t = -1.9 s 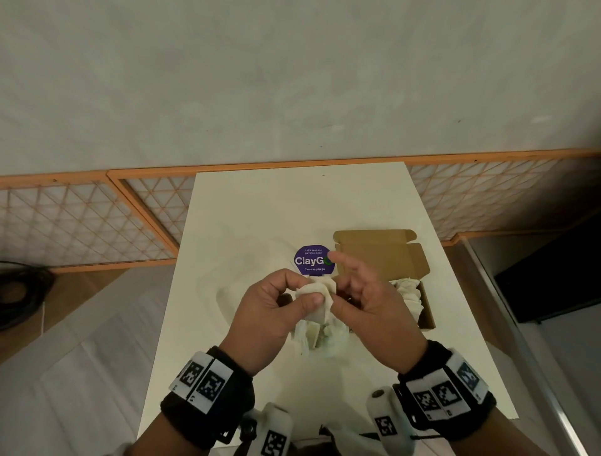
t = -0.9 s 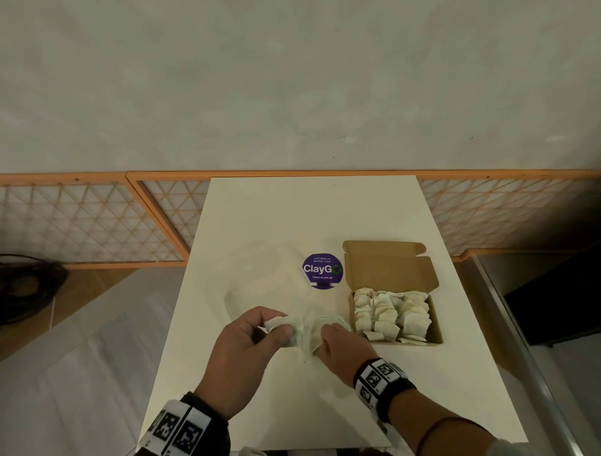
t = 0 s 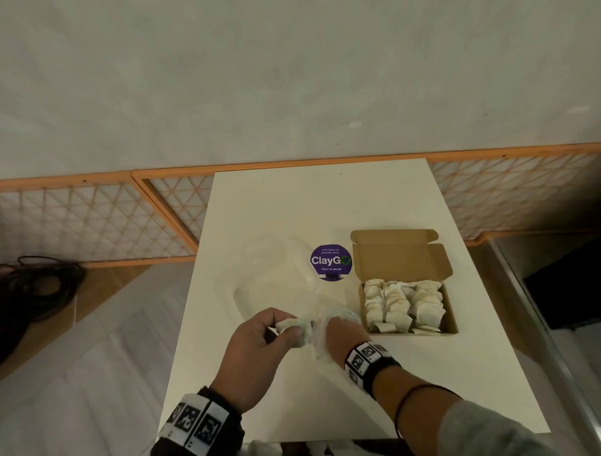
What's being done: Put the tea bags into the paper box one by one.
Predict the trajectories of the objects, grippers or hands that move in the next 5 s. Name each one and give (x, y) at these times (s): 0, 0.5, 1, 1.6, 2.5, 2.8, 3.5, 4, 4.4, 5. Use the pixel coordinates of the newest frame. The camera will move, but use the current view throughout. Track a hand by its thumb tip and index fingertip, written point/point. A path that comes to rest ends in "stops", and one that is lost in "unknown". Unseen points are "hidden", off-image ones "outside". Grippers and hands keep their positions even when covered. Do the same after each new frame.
white tea bag stack: (295, 331) (305, 322) (344, 331) (296, 334) (360, 341) (395, 334) (433, 315) (427, 317) (423, 317) hidden
left hand: (299, 329)/(300, 332) (314, 318)/(314, 317) (349, 320)/(352, 321) (296, 327)/(298, 332) (363, 333)/(365, 327) (399, 329)/(401, 325) (375, 333)/(378, 331) (362, 332)/(365, 332) (358, 332)/(361, 332) (332, 338)/(330, 323)
right hand: (330, 324)/(329, 317) (353, 311)/(354, 316) (364, 306)/(358, 308) (302, 377)/(302, 362) (363, 336)/(355, 336) (397, 341)/(389, 339) (436, 315)/(435, 317) (429, 324)/(433, 322) (438, 316)/(435, 320) (345, 321)/(339, 326)

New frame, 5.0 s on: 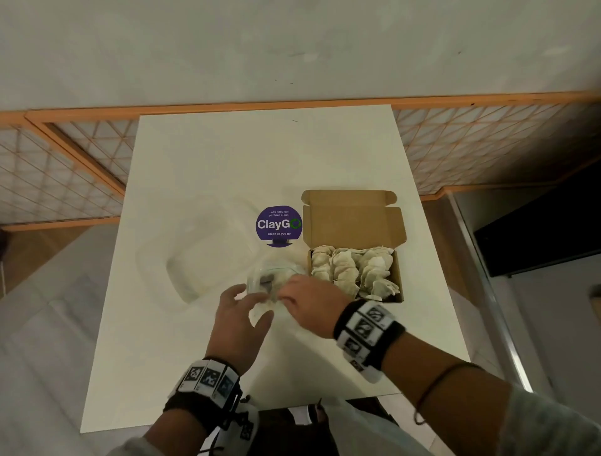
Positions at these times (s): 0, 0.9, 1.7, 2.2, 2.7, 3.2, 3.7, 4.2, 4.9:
white tea bag: hidden (275, 290) (246, 283) (238, 279) (247, 279) (259, 295) (255, 279) (221, 280) (244, 307)
left hand: (271, 314)/(269, 297) (240, 309)/(251, 288) (232, 271)/(236, 286) (225, 277)/(232, 280) (236, 287)/(238, 262) (226, 258)/(231, 255) (203, 255)/(201, 245) (207, 260)/(216, 262) (246, 283)/(250, 292)
right hand: (284, 296)/(279, 300) (278, 292)/(278, 294) (282, 289)/(267, 288) (286, 260)/(272, 231) (258, 272)/(258, 285) (261, 290)/(258, 298) (259, 285)/(258, 291) (275, 275)/(263, 271) (254, 281)/(273, 212)

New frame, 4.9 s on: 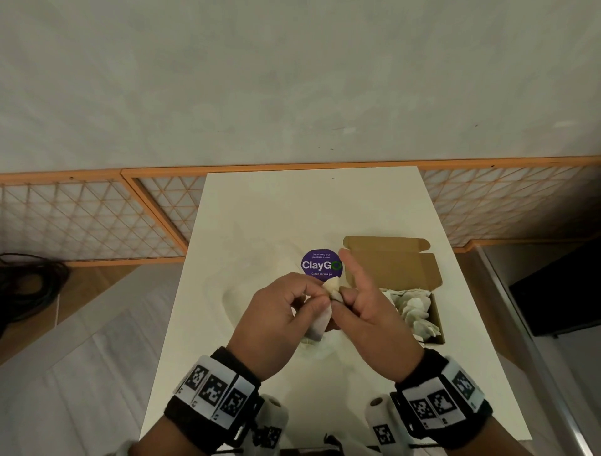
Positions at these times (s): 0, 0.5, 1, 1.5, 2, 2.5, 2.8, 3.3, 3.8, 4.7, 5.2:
white tea bag: (319, 320) (312, 294) (314, 290) (302, 291) (331, 316) (350, 310) (363, 314) (410, 314) (401, 317) hidden hidden
left hand: (321, 300)/(326, 306) (308, 279)/(311, 285) (309, 276)/(312, 279) (298, 271)/(303, 278) (325, 307)/(331, 316) (355, 291)/(355, 296) (362, 293)/(364, 299) (323, 329)/(323, 330) (305, 334)/(307, 325) (295, 338)/(310, 329) (294, 336)/(300, 323)
right hand: (326, 299)/(342, 245) (342, 302)/(324, 276) (328, 298)/(329, 278) (328, 307)/(329, 303) (354, 277)/(354, 275) (371, 294)/(360, 295) (362, 318)/(360, 317) (408, 316)/(428, 327) (399, 316)/(404, 316) (310, 330)/(309, 334) (323, 311)/(329, 314)

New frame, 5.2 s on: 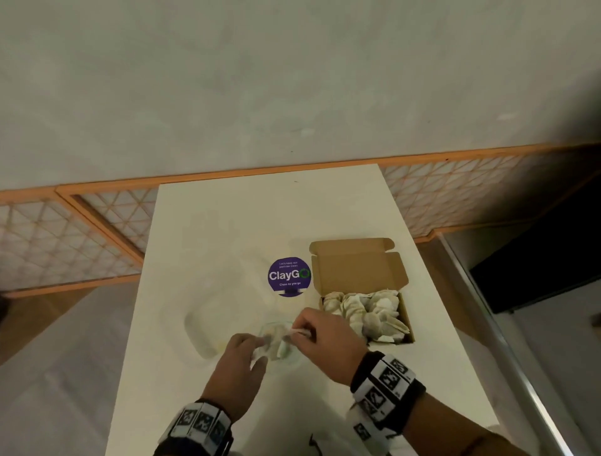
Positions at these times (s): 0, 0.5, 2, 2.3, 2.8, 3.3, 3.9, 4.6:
white tea bag: (279, 337) (284, 324) (242, 351) (227, 362) (218, 363) (241, 335) (290, 336) (268, 317)
white tea bag: hidden hidden hidden hidden hidden (296, 310) (309, 310) (305, 327)
left hand: (263, 358)/(269, 344) (289, 336)/(297, 326) (228, 335)/(232, 345) (215, 345)/(214, 368) (209, 348)/(208, 363) (239, 324)/(239, 335) (288, 324)/(286, 332) (258, 307)/(261, 314)
right hand: (290, 332)/(296, 333) (287, 322)/(290, 326) (281, 326)/(274, 327) (270, 352)/(263, 339) (274, 344)/(276, 344) (294, 311)/(300, 326) (304, 321)/(296, 316) (300, 336)/(294, 331)

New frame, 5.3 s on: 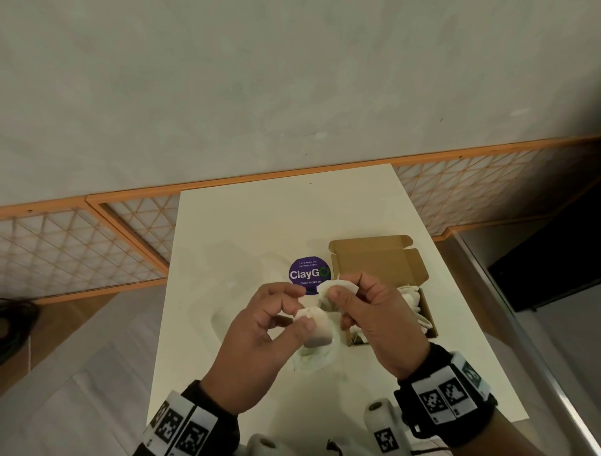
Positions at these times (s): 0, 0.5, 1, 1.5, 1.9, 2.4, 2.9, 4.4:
white tea bag: (316, 327) (296, 316) (270, 343) (265, 338) (317, 345) (347, 329) (311, 325) (303, 350)
white tea bag: (335, 291) (303, 302) hidden hidden hidden hidden hidden hidden
white tea bag: hidden hidden hidden (312, 338) (347, 309) (354, 302) (321, 323) hidden
left hand: (310, 324)/(304, 330) (290, 307)/(288, 302) (267, 335)/(271, 339) (266, 337)/(261, 336) (309, 335)/(314, 336) (344, 316)/(348, 321) (308, 310)/(313, 311) (297, 338)/(304, 340)
right hand: (334, 291)/(332, 292) (310, 309)/(299, 291) (308, 342)/(303, 334) (316, 334)/(318, 338) (356, 304)/(349, 308) (351, 314)/(355, 317) (324, 328)/(334, 322) (333, 336)/(334, 332)

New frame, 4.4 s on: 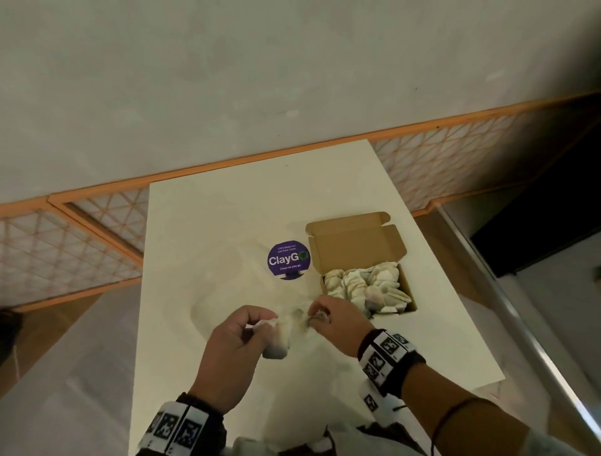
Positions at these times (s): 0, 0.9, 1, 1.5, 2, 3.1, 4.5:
white tea bag: (274, 338) (342, 329) (342, 329) (343, 321) (347, 314) (351, 299) (383, 300)
white tea bag: (302, 320) (362, 303) (362, 301) (350, 287) (355, 275) (353, 280) hidden
left hand: (268, 327)/(274, 328) (337, 312)/(344, 316) (339, 313)/(347, 316) (336, 306)/(343, 307) (340, 301)/(348, 297) (346, 287)/(341, 271) (351, 300)/(337, 310)
right hand: (310, 319)/(311, 316) (354, 311)/(354, 303) (354, 307)/(355, 303) (374, 258)/(372, 275) (383, 259)/(369, 245) (359, 269)/(354, 290) (384, 297)/(395, 303)

